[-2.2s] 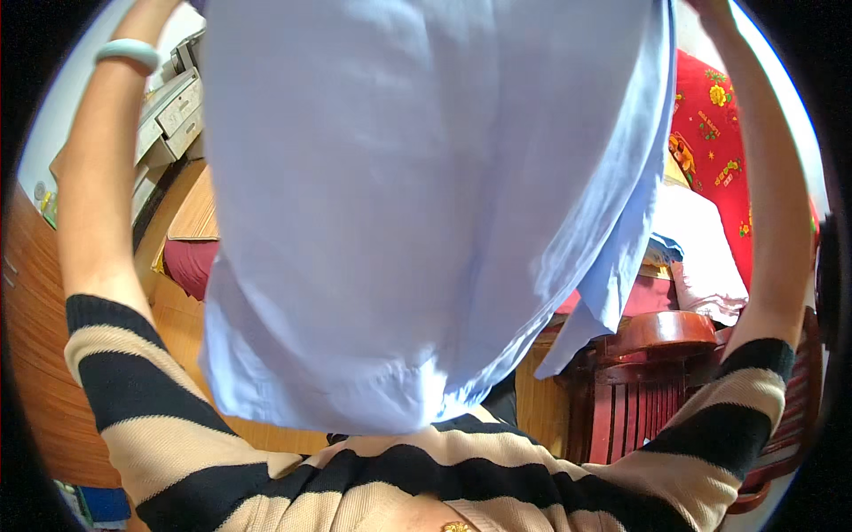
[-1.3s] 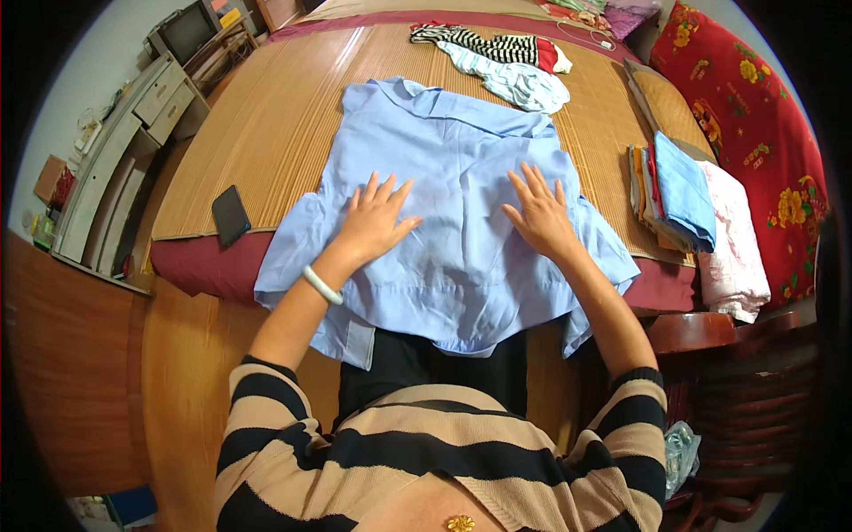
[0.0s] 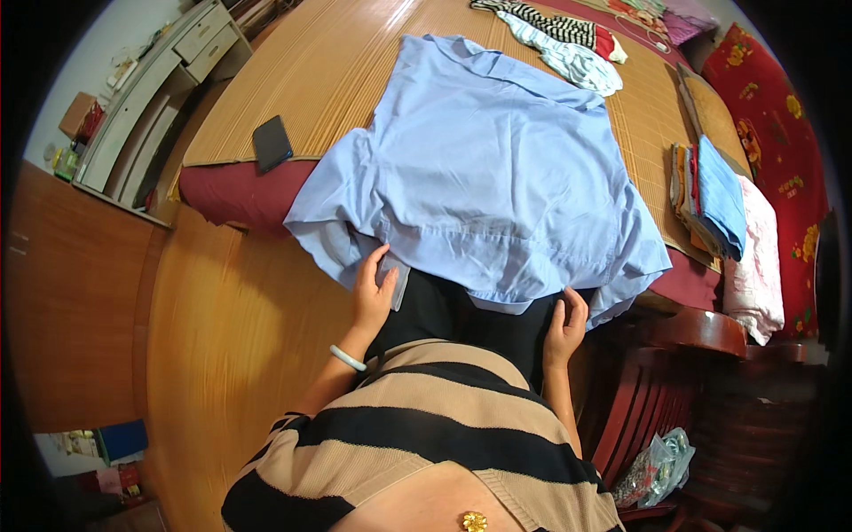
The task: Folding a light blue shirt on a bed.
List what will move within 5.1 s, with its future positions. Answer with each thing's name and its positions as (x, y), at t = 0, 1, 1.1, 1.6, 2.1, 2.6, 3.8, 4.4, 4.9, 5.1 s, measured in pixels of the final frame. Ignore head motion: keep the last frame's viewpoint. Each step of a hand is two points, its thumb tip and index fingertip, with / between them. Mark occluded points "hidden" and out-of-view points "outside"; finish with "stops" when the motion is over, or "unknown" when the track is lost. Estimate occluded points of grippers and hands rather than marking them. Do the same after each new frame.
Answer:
light blue shirt: (486, 173) (504, 194) (501, 195) (482, 192) (468, 195) (478, 192) (500, 189) (493, 189) stops
left hand: (394, 270)/(385, 247) (329, 209)/(335, 198) (319, 209)/(327, 198) (338, 241)/(345, 230) (325, 240)/(338, 226) (327, 245)/(329, 233) (477, 251)/(482, 241) (473, 270)/(478, 250) (464, 260)/(473, 236) (470, 263)/(476, 235)
right hand: (560, 303)/(569, 291) (582, 289)/(580, 289) (580, 292)/(578, 292) (584, 299)/(581, 299) (594, 303)/(585, 299) (598, 305)/(594, 304) (490, 262)/(482, 252) (496, 274)/(486, 271) (479, 281)/(482, 270) (476, 282)/(481, 266)

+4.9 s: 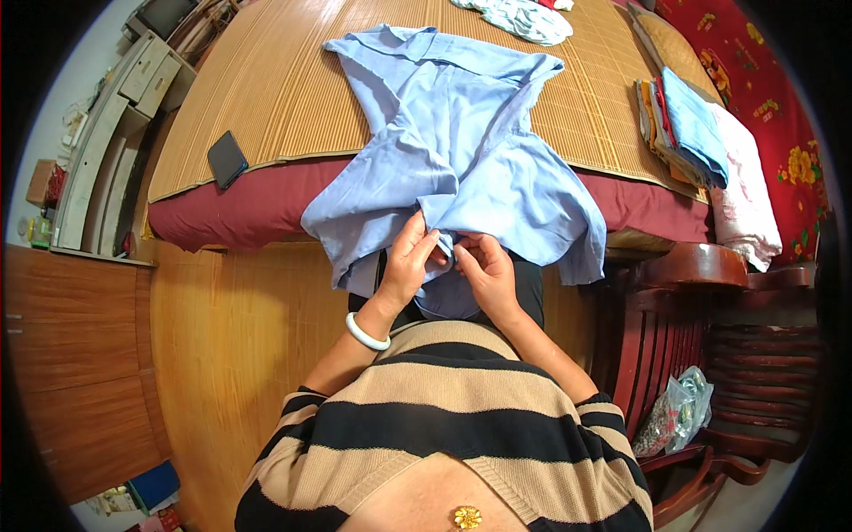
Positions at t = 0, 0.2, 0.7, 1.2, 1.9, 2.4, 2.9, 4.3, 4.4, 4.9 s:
light blue shirt: (450, 157) (451, 158) (453, 158) (452, 155) (452, 153) (444, 153) (466, 160) (447, 145) (421, 151) (477, 170)
left hand: (437, 232)/(442, 207) (443, 234)/(444, 205) (444, 228)/(449, 202) (430, 207)/(430, 183) (449, 229)/(440, 210) (424, 241)/(412, 201) (448, 301)/(468, 262) (459, 304)/(469, 282) (454, 306)/(466, 282) (442, 312)/(464, 296)
right hand: (457, 251)/(458, 239) (453, 252)/(456, 235) (457, 236)/(457, 232) (460, 229)/(462, 224) (462, 238)/(451, 232) (560, 210)/(542, 202) (672, 251)/(660, 244) (381, 176)/(359, 168) (471, 126)/(458, 100) (580, 211)/(582, 208)

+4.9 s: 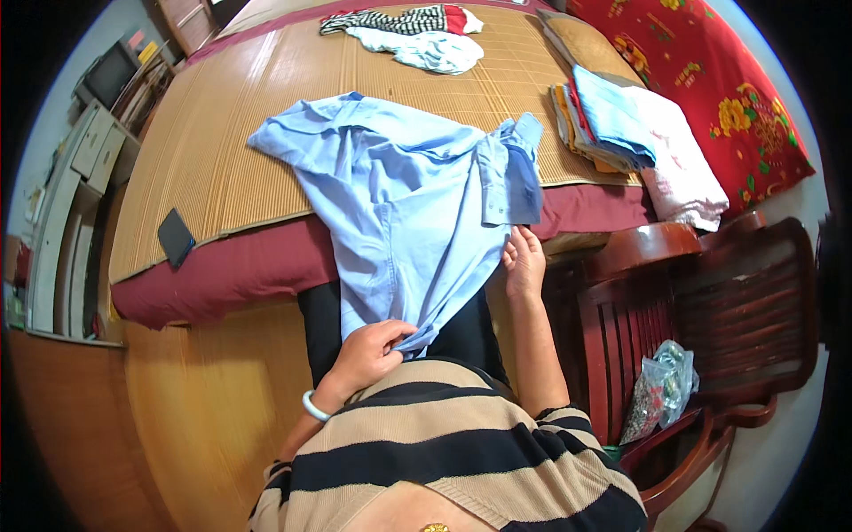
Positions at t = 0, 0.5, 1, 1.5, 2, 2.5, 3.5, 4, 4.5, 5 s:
light blue shirt: (406, 213) (392, 223) (373, 237) (377, 242) (363, 241) (375, 251) (376, 239) (381, 237) (376, 238) (374, 235)
left hand: (397, 353)/(415, 334) (283, 370)/(292, 356) (216, 355)/(217, 345) (210, 359)/(206, 346) (196, 365)/(190, 359) (199, 357)/(194, 353) (225, 325)/(221, 315) (224, 332)/(219, 320) stops
right hand: (513, 229)/(516, 225) (522, 225)/(524, 198) (537, 231)/(535, 228) (520, 226)/(537, 218) (517, 199)/(531, 183) (595, 206)/(592, 202) (520, 172)/(527, 165) (570, 236)/(564, 242) (537, 207)/(534, 197) (525, 188)/(532, 174)

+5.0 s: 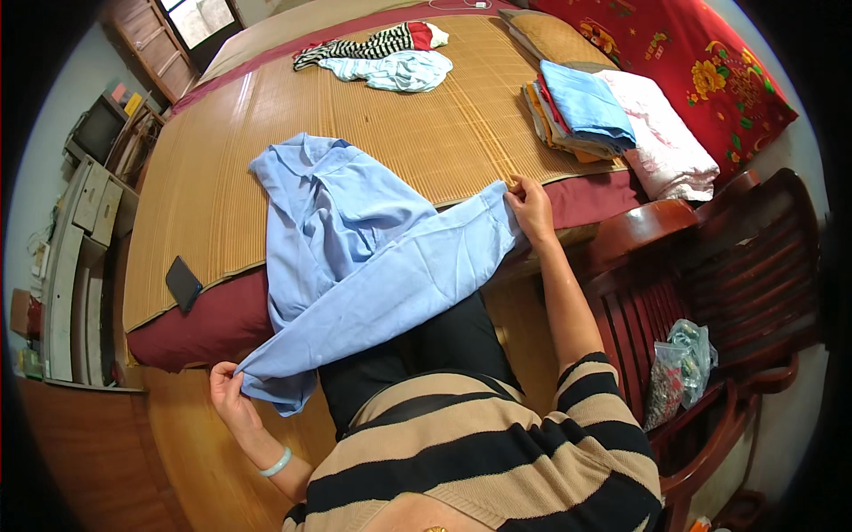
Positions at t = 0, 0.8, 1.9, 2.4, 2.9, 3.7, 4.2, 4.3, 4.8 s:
light blue shirt: (362, 263) (354, 267) (282, 382) (314, 316) (300, 310) (343, 320) (326, 324) (298, 345) (313, 371)
left hand: (238, 374)/(232, 367) (239, 378)/(230, 368) (309, 426)/(240, 328) (169, 421)/(161, 399) (146, 511)/(130, 480) outside/(109, 519) unknown
right hand: (506, 193)/(511, 177) (552, 145)/(556, 147) (236, 149)/(200, 127) (297, 236)/(294, 214) (462, 119)/(462, 122) (570, 134)/(564, 142) (523, 87)/(516, 93) (567, 97)/(557, 99) (556, 165)/(554, 159)

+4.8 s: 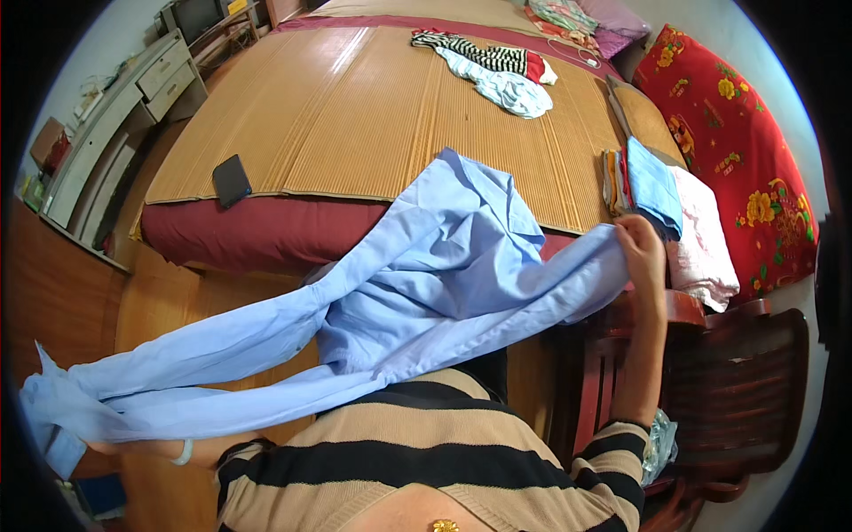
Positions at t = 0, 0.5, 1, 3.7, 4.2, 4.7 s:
light blue shirt: (406, 293) (397, 268) (375, 262) (387, 242) (409, 241) (446, 210)
left hand: (68, 414)/(47, 388) (84, 406)/(63, 385) (84, 402)/(65, 386) unknown
right hand: (618, 228)/(618, 223) (465, 151)/(472, 150) (480, 115)/(479, 120) (706, 194)/(707, 198) (628, 182)/(631, 191) (601, 162)/(610, 168)

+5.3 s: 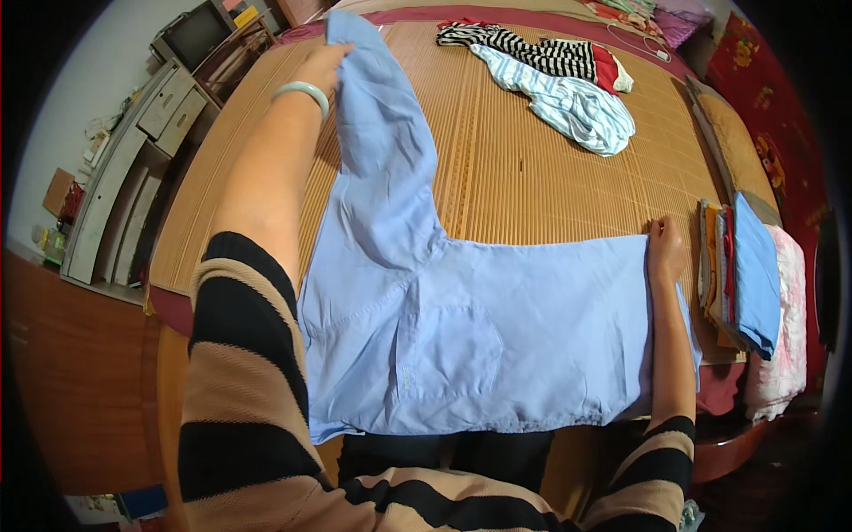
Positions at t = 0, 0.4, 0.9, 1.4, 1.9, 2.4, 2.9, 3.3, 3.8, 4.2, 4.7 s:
light blue shirt: (459, 319) (456, 324) (461, 307) (460, 305) (478, 305) (479, 300) (447, 263) (455, 309) (453, 313) (457, 301) (449, 302)
left hand: (355, 38)/(353, 42) (356, 56)/(316, 60) (334, 278)/(316, 237) (339, 368)/(301, 345) (293, 332)/(285, 326) (298, 367)/(294, 342) (239, 278)/(258, 270) (285, 374)/(291, 353) (326, 281)/(313, 251) (344, 203)/(309, 191) (321, 186)/(310, 177)
right hand: (657, 222)/(661, 229) (648, 219)/(653, 224) (647, 211)/(653, 217) (657, 224)/(660, 221) (667, 294)/(675, 279) (682, 307)/(693, 307) (695, 277)/(699, 287) (673, 332)/(680, 330) (607, 274)/(618, 251) (595, 263)/(615, 235) (594, 264)/(614, 236)

